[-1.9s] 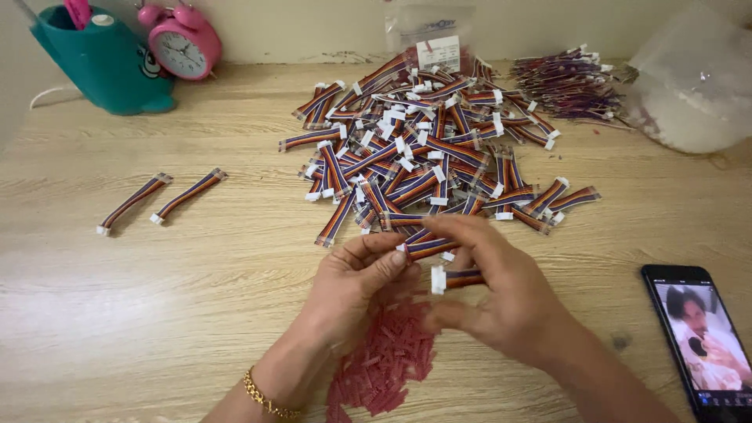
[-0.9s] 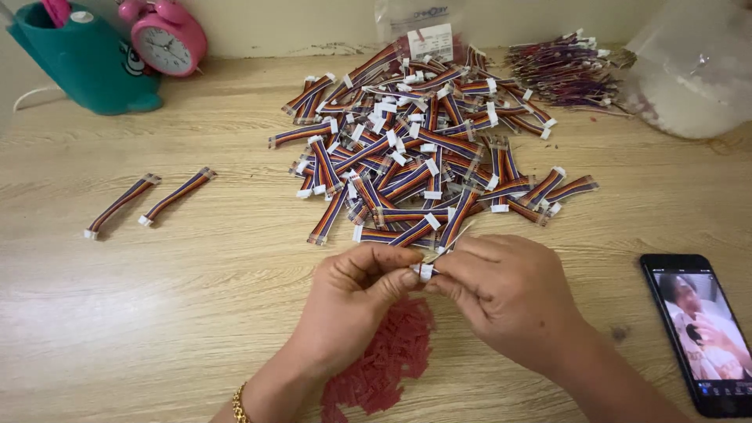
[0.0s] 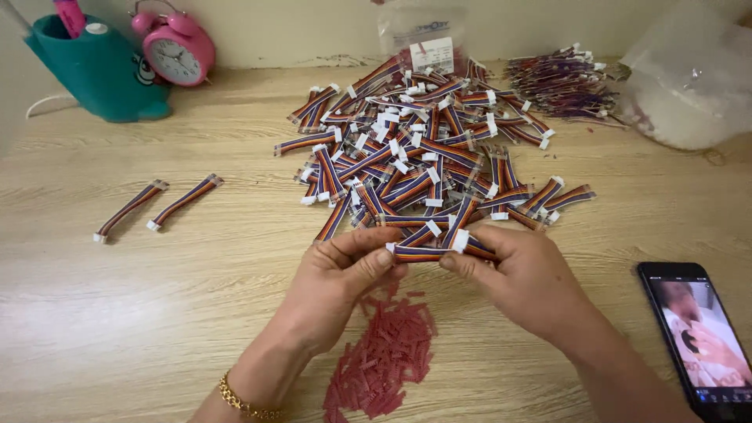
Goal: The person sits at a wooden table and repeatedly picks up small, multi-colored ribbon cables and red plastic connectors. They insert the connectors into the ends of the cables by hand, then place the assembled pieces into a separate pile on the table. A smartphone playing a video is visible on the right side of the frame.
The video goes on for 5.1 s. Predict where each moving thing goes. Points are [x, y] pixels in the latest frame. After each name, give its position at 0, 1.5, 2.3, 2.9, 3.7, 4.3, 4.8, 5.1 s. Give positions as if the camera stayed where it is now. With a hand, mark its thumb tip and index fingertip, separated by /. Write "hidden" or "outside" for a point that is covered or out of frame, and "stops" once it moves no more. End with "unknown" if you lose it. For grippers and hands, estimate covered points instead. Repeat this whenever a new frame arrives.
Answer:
striped ribbon cable with white plug: [419, 253] [213, 211] stops
striped ribbon cable with white plug: hidden [398, 250] [410, 241] [388, 244] [363, 212] [379, 216] [385, 222] [375, 204]
small bunch of striped ribbon cables: [472, 246] [449, 235] [456, 247] [439, 252] [419, 238] [420, 258] [420, 268] [441, 248]
left hand: [389, 256]/[397, 236] [362, 245]/[373, 223] [400, 264]/[407, 252] [333, 217]/[384, 222] [317, 207]/[324, 197] [334, 215]/[338, 205] [342, 220]/[347, 210] [330, 212]/[336, 206]
right hand: [446, 261]/[450, 261] [440, 243]/[434, 233] [428, 252]/[411, 229] [411, 258]/[404, 245] [415, 246]/[414, 234] [434, 260]/[418, 251] [429, 275]/[431, 256] [435, 265]/[430, 243]

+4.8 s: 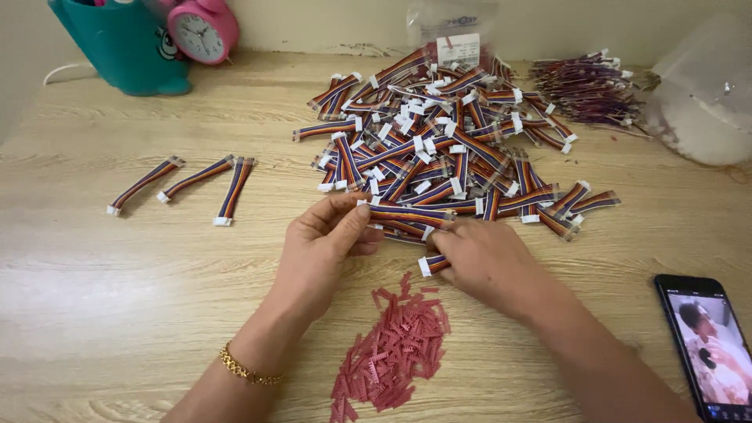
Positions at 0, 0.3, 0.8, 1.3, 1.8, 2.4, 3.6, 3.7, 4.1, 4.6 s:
striped ribbon cable with white plug: [407, 214] [397, 195] [416, 212] [417, 223] [429, 251] [423, 245] [414, 245] [412, 236] [415, 244] [415, 244]
small bunch of striped ribbon cables: [434, 264] [459, 245] [489, 218] [484, 216] [456, 247] [458, 247] [458, 245] [453, 249] [440, 252] [440, 258]
left hand: [363, 209]/[368, 199] [352, 200]/[357, 194] [381, 218]/[379, 208] [387, 226]/[386, 210] [418, 250]/[425, 244] [414, 242]/[417, 245] [412, 258]/[417, 232] [406, 254]/[401, 221] [409, 250]/[403, 228] [407, 246]/[403, 227]
right hand: [443, 272]/[446, 253] [452, 262]/[448, 239] [442, 239]/[436, 229] [453, 215]/[434, 224] [457, 260]/[429, 231] [423, 254]/[425, 228] [430, 257]/[422, 227] [427, 254]/[418, 229] [428, 258]/[416, 232] [426, 265]/[412, 233]

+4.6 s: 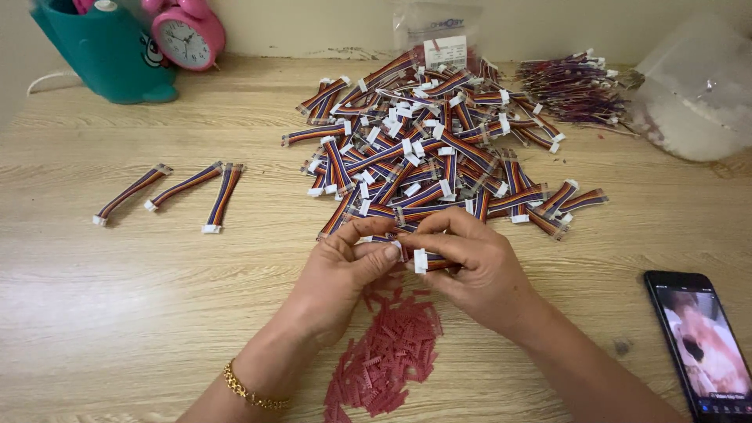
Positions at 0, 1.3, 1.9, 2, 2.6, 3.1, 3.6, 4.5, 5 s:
striped ribbon cable with white plug: [405, 248] [405, 249] [413, 248] [414, 248] [409, 251] [407, 249] [408, 246] [401, 240] [427, 230]
small bunch of striped ribbon cables: [431, 261] [429, 254] [441, 245] [441, 246] [436, 259] [434, 256] [438, 250] [419, 243] [414, 251]
right hand: [417, 269]/[402, 237] [414, 267]/[405, 242] [413, 260]/[406, 234] [416, 259]/[406, 233] [417, 267]/[405, 235] [414, 262]/[404, 232] [407, 258]/[400, 234] [418, 247]/[428, 242] [413, 253]/[426, 253]

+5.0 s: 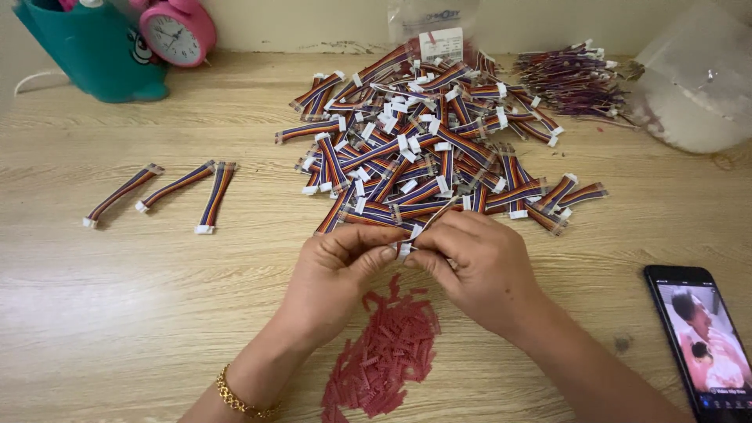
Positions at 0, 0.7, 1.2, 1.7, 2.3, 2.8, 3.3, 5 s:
striped ribbon cable with white plug: [423, 228] [426, 232] [397, 213] [176, 165] [173, 197] stops
striped ribbon cable with white plug: [334, 211] [334, 211] [334, 211] [334, 211] [335, 215] [332, 203] [326, 207] [376, 233]
small bunch of striped ribbon cables: [410, 250] [414, 260] [424, 229] [430, 229] [454, 222] [580, 258] [694, 291] hidden
left hand: [396, 252]/[402, 235] [405, 264]/[410, 250] [359, 223]/[361, 201] [132, 173]/[138, 160] [342, 246]/[327, 211] [320, 226]/[321, 215] [311, 224]/[313, 218] [341, 229]/[362, 216]
right hand: [409, 252]/[423, 252] [410, 260]/[423, 260] [423, 231]/[426, 233] [419, 243]/[428, 221] [454, 237]/[446, 216] unknown

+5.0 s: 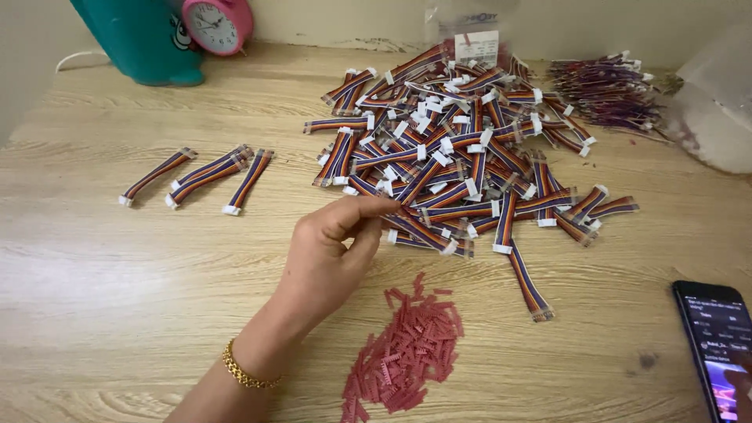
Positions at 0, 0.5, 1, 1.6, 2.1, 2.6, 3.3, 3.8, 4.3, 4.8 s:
striped ribbon cable with white plug: [417, 227] [412, 221] [416, 226] [444, 212] [456, 224] [448, 212] [428, 199] [442, 210] [418, 223] [423, 236]
small bunch of striped ribbon cables: hidden [729, 333] [712, 342] [478, 212] [504, 228] [534, 221] [441, 287] [451, 265] [441, 254] [451, 249]
left hand: [374, 222]/[398, 210] [362, 226]/[394, 201] [378, 211]/[389, 195] [419, 246]/[418, 205] [414, 237]/[419, 225] [402, 226]/[406, 217] [387, 213]/[389, 204] [400, 222]/[400, 215] [404, 227]/[394, 204] [409, 240]/[399, 205]

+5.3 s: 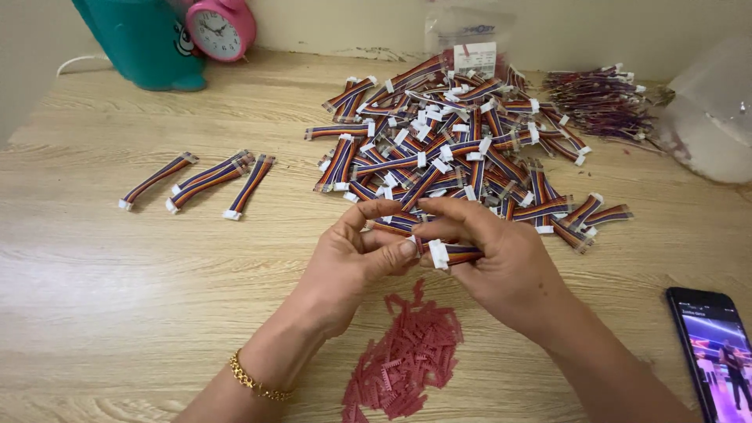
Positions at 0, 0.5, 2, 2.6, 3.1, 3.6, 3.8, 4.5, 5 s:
striped ribbon cable with white plug: [423, 243] [433, 233] [429, 243] [428, 239] [433, 246] [432, 252] [432, 250] [198, 156] [194, 153]
small bunch of striped ribbon cables: [451, 254] [447, 252] [433, 252] [435, 250] [434, 253] [435, 258] [435, 256] [425, 232] [422, 234]
left hand: [410, 248]/[398, 212] [407, 242]/[403, 218] [418, 257]/[420, 240] [413, 247]/[414, 233] [419, 257]/[422, 243] [423, 263]/[423, 248] [422, 261]/[423, 245] [188, 170]/[183, 162] [238, 184]/[246, 168]
right hand: [464, 269]/[425, 203] [433, 273]/[418, 202] [434, 257]/[452, 259] [442, 254]/[457, 257] [438, 256]/[455, 261] [438, 256]/[444, 261] [439, 254]/[445, 259] [429, 240]/[432, 239] [428, 242]/[424, 241]

